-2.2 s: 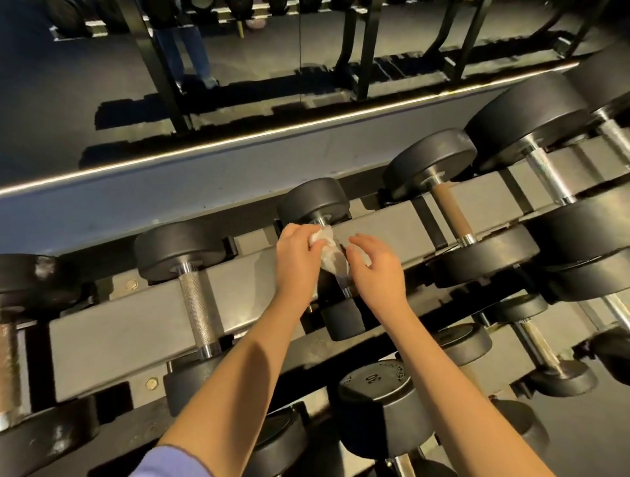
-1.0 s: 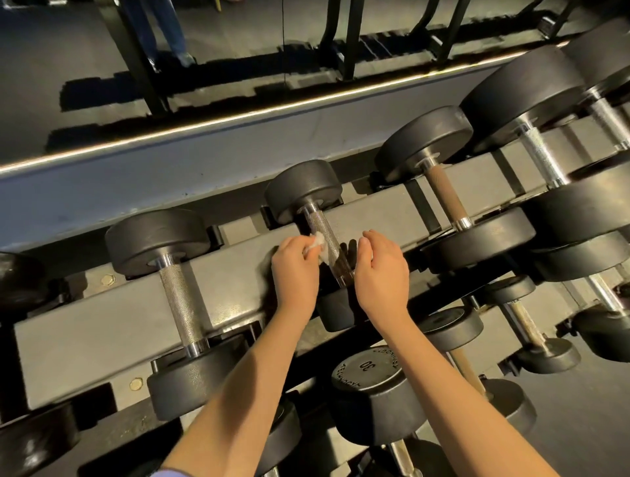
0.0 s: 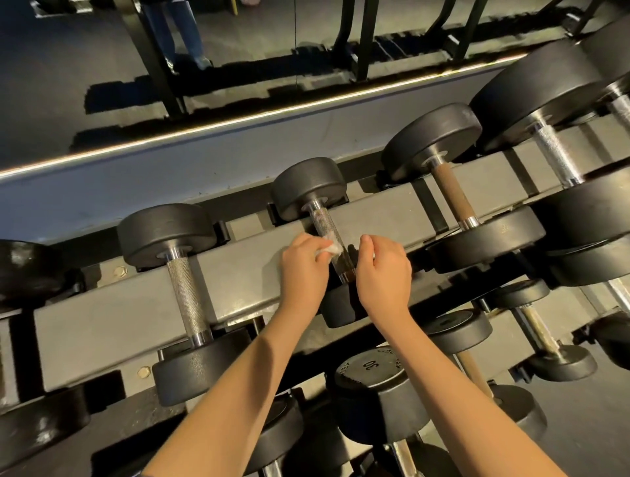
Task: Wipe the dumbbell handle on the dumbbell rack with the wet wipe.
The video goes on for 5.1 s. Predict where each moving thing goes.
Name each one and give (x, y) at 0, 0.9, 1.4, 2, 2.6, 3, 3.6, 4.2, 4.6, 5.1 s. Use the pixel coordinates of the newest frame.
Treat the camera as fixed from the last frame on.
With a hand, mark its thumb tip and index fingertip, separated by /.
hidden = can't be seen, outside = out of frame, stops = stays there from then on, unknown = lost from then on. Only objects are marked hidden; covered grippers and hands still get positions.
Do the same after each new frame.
crumpled white wet wipe: (331, 250) (326, 231) (320, 242) (334, 254) (338, 219) (326, 214) (330, 214) (319, 210) (323, 218) (334, 258)
left hand: (322, 249)/(331, 243) (324, 228)/(326, 224) (322, 238)/(323, 239) (334, 254)/(336, 255) (340, 227)/(337, 221) (303, 207)/(304, 175) stops
right hand: (367, 238)/(360, 258) (364, 236)/(362, 235) (365, 238)/(361, 239) (373, 240)/(360, 253) (341, 216)/(334, 221) (324, 210)/(324, 216) (338, 212)/(335, 211) (327, 211)/(325, 205) (334, 217)/(326, 212) (341, 252)/(340, 251)

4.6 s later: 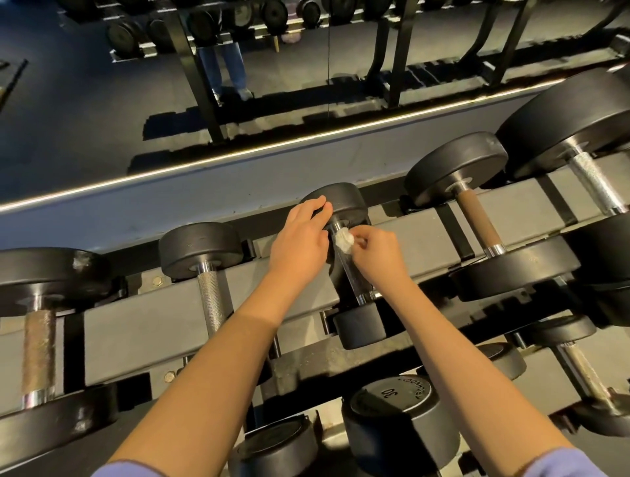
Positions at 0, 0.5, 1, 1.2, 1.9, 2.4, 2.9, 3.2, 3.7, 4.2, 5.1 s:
crumpled white wet wipe: (344, 240) (353, 279) (360, 273) (387, 264) (459, 470) outside (418, 460) (416, 463) (415, 459) outside (414, 473)
left hand: (321, 224)/(326, 195) (323, 226)/(328, 196) (334, 232)/(328, 197) (346, 265)/(347, 242) (393, 457)/(407, 428) outside/(395, 441) stops
right hand: (354, 239)/(346, 234) (360, 274)/(359, 272) (368, 274)/(369, 276) (393, 262)/(393, 262) outside outside (423, 453)/(419, 445) (416, 453)/(412, 460) (422, 455)/(416, 459) outside (422, 474)/outside

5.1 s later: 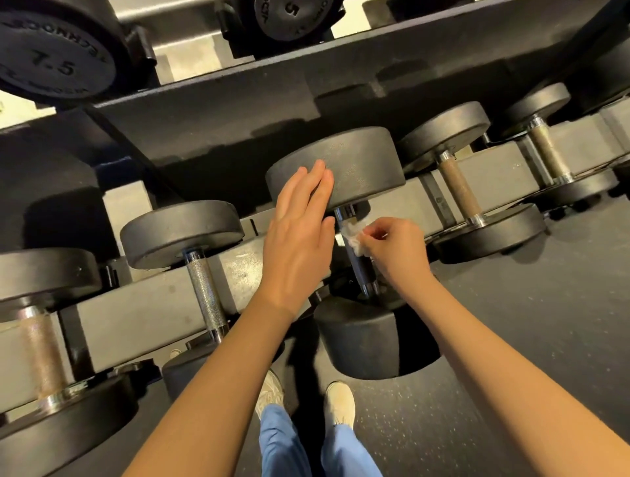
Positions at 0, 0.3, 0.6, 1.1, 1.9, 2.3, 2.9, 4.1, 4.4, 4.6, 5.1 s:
crumpled white wet wipe: (352, 235) (354, 230) (360, 252) (354, 248) (356, 245) (344, 228) (341, 238) (353, 244) (351, 253) (352, 250) (364, 245)
left hand: (322, 213)/(320, 166) (322, 213)/(320, 165) (322, 214)/(321, 167) (321, 216)/(319, 168) (357, 246)/(357, 239) (349, 226)/(346, 216) (347, 237)/(349, 243) (353, 244)/(353, 237) (353, 254)/(350, 246) (353, 251)/(352, 245) (365, 242)/(364, 245)
right hand: (362, 235)/(359, 239) (364, 229)/(361, 232) (367, 248)/(368, 256) (364, 244)/(365, 251) (384, 254)/(370, 243) (400, 255)/(397, 240) (406, 254)/(393, 252) (411, 259)/(397, 265) (409, 260)/(401, 281) (411, 261)/(405, 284) (412, 257)/(398, 260)

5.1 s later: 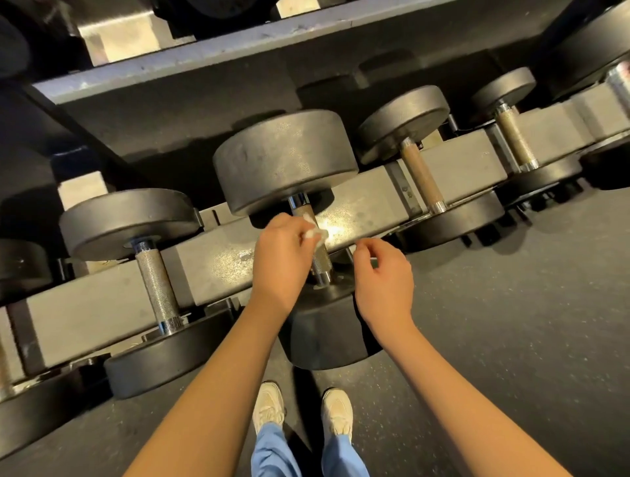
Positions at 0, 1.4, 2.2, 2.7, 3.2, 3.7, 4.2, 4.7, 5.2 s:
crumpled white wet wipe: (315, 232) (328, 258) (412, 160) (422, 198) (434, 190) (431, 197) (433, 176) (410, 165) (426, 182)
left hand: (316, 229)/(315, 232) (323, 251)/(321, 250) (411, 157)/(409, 151) (420, 196)/(420, 195) (433, 189)/(431, 190) (429, 192)/(429, 191) (431, 177)/(430, 178) (408, 162)/(408, 160) (425, 181)/(427, 180)
right hand: (361, 243)/(349, 247) (368, 257)/(361, 244) (459, 178)/(454, 175) (461, 178)/(456, 172) (465, 178)/(461, 168) (479, 162)/(477, 156) (475, 164)/(468, 161) stops

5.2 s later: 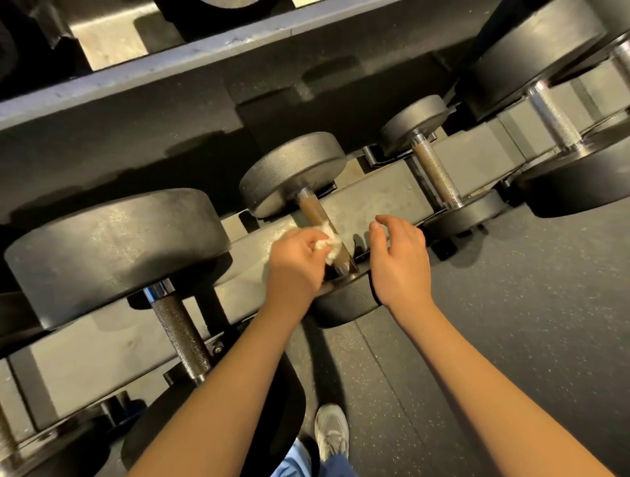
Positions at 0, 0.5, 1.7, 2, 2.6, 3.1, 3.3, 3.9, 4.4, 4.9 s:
crumpled white wet wipe: (328, 243) (329, 248) (320, 198) (321, 197) (320, 207) (320, 209) (319, 191) (322, 214) (333, 239) (338, 255)
left hand: (325, 241)/(330, 240) (325, 249)/(325, 245) (283, 162)/(287, 160) (278, 176)/(283, 165) (278, 174)/(288, 155) (276, 175)/(289, 153) (277, 175)/(292, 152) (275, 180)/(290, 149) (281, 180)/(292, 149) (288, 182)/(293, 153)
right hand: (375, 223)/(374, 216) (375, 223)/(373, 216) (326, 197)/(317, 187) (314, 202)/(316, 199) (312, 215)/(318, 211) (317, 209)/(316, 202) (312, 188)/(318, 178) (318, 217)/(321, 213) (334, 247)/(336, 236) (340, 256)/(343, 248)

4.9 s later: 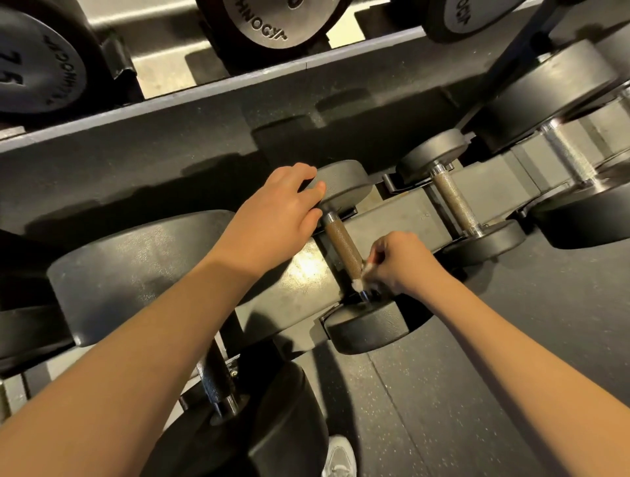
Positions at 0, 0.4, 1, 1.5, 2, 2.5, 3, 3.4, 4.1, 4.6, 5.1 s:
crumpled white wet wipe: (361, 279) (362, 283) (352, 244) (347, 237) (358, 264) (351, 264) (359, 281) (362, 209) outside outside outside
left hand: (319, 206)/(324, 178) (318, 206)/(323, 176) (312, 216)/(321, 176) (322, 213)/(326, 170) (323, 216)/(327, 167) (323, 214)/(328, 168) (320, 217)/(324, 169) (288, 182)/(294, 130) outside outside outside
right hand: (363, 280)/(367, 272) (367, 279)/(367, 273) (356, 242)/(355, 241) (348, 236)/(351, 235) (360, 263)/(363, 262) (348, 263)/(358, 261) (363, 276)/(366, 276) (356, 200)/(362, 204) outside outside outside

